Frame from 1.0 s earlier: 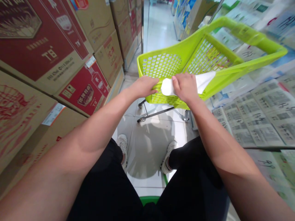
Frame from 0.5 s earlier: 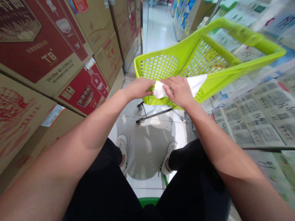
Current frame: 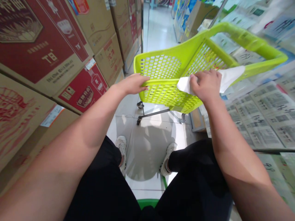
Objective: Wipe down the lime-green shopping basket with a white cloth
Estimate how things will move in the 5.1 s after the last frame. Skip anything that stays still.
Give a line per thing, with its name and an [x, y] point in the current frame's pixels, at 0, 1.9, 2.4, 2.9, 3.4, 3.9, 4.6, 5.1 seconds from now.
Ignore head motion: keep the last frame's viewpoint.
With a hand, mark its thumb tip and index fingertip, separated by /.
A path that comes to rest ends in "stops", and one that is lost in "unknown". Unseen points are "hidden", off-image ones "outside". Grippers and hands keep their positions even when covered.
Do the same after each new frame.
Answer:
lime-green wheeled shopping basket: [188, 69] [166, 56] [165, 73] [162, 77] [172, 66] [177, 60] [174, 63] [174, 31]
white cloth: [217, 80] [222, 75] [192, 86] [211, 51] [294, 29] outside [200, 61] [206, 51]
left hand: [147, 89]/[147, 86] [187, 81]/[194, 67] [165, 69]/[164, 77] [146, 48]/[150, 56] [182, 66]/[171, 61] [149, 27]/[142, 58] [148, 29]/[139, 59] [140, 32]/[127, 61]

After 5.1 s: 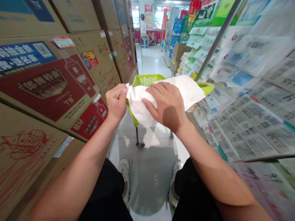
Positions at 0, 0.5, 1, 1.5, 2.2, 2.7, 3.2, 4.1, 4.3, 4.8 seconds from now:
lime-green wheeled shopping basket: [150, 83] [149, 102] [150, 103] [149, 105] [152, 103] [152, 102] [146, 101] [178, 101] [177, 94] [169, 95]
white cloth: [171, 92] [169, 94] [176, 98] [174, 98] [173, 94] [172, 92] [160, 88] [207, 79] [170, 94] [158, 104]
left hand: [129, 88]/[123, 101] [122, 91]/[124, 101] [124, 94]/[124, 104] [123, 95]/[122, 100] [131, 92]/[133, 97] [137, 87]/[132, 93] [116, 82]/[120, 78] [162, 91]/[169, 81] [170, 101]/[173, 92] [156, 96]/[154, 90]
right hand: [143, 98]/[145, 94] [165, 89]/[170, 86] [173, 80]/[177, 90] [171, 83]/[174, 91] [176, 81]/[182, 91] [173, 82]/[177, 91] [168, 78]/[166, 93] [219, 78]/[198, 74] [171, 98]/[166, 99] [165, 102]/[162, 99]

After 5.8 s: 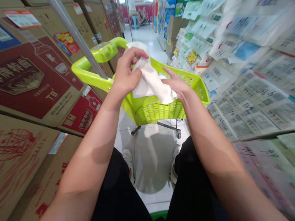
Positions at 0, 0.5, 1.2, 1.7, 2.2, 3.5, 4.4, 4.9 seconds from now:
lime-green wheeled shopping basket: [154, 80] [154, 80] [149, 81] [150, 78] [148, 84] [143, 81] [144, 82] [143, 84]
white cloth: [150, 79] [161, 103] [157, 101] [171, 98] [176, 98] [148, 101] [148, 99] [170, 98]
left hand: [142, 70]/[146, 59] [141, 91]/[143, 88] [149, 83]/[138, 86] [158, 72]/[150, 79] [149, 74]/[142, 75] [147, 81]/[144, 80] [145, 75]/[142, 75] [148, 77]/[141, 81]
right hand: [159, 78]/[161, 70] [176, 97]/[179, 96] [153, 87]/[162, 98] [143, 89]/[148, 91] [178, 88]/[179, 92] [145, 87]/[149, 92] [148, 85]/[153, 92] [176, 82]/[177, 91]

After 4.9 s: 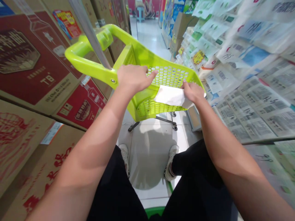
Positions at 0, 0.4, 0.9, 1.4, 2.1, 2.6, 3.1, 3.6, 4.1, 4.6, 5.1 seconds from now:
lime-green wheeled shopping basket: [148, 79] [147, 73] [145, 77] [148, 74] [148, 74] [145, 74] [148, 75] [147, 76] [146, 74] [146, 71] [146, 74]
white cloth: [174, 96] [154, 97] [174, 97] [150, 99] [156, 95] [160, 94] [149, 98] [169, 96] [155, 96] [148, 99] [128, 94]
left hand: [157, 71]/[147, 75] [160, 68]/[149, 69] [156, 67]/[146, 71] [155, 70]/[151, 73] [156, 79]/[150, 78] [144, 76]/[144, 77] [152, 70]/[147, 71] [150, 75]/[141, 75] [139, 70]/[136, 63] [147, 82]/[141, 73] [129, 71]/[120, 66]
right hand: [183, 80]/[181, 90] [155, 74]/[156, 85] [181, 80]/[182, 90] [143, 77]/[150, 86] [158, 93]/[164, 90] [169, 84]/[170, 92] [152, 80]/[153, 89] [179, 86]/[180, 92] [162, 85]/[169, 94] [149, 103]/[161, 108] [141, 103]/[152, 107]

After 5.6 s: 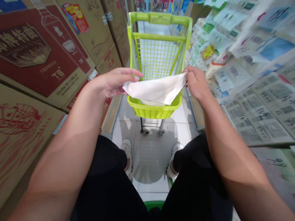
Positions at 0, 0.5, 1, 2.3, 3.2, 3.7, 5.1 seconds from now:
lime-green wheeled shopping basket: [156, 66] [156, 66] [156, 66] [157, 68] [160, 68] stops
white cloth: [156, 90] [153, 93] [142, 109] [157, 103] [155, 105] [151, 108] [164, 108]
left hand: [138, 82]/[142, 77] [126, 95]/[132, 90] [125, 89]/[127, 85] [152, 89]/[155, 92] [156, 77]/[162, 85] [160, 83]/[155, 88] [170, 84]/[167, 93]
right hand: [186, 67]/[178, 77] [176, 66]/[170, 80] [148, 93]/[150, 93] [156, 101]/[159, 101] [152, 103]/[156, 105] [153, 106]/[155, 106] [163, 111]/[173, 112]

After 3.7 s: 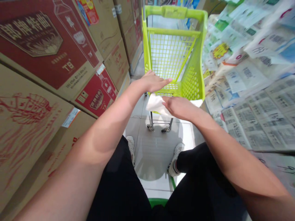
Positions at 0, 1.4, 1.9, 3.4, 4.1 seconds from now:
white cloth: [160, 105] [173, 106] [162, 104] [162, 107] [160, 107]
left hand: [170, 80]/[164, 86] [182, 81]/[176, 91] [174, 86]/[168, 90] [168, 81]/[169, 76] [158, 87]/[162, 70]
right hand: [163, 103]/[163, 103] [172, 109]/[182, 111] [160, 107]/[169, 107] [161, 107]/[172, 110] [156, 107]/[166, 108]

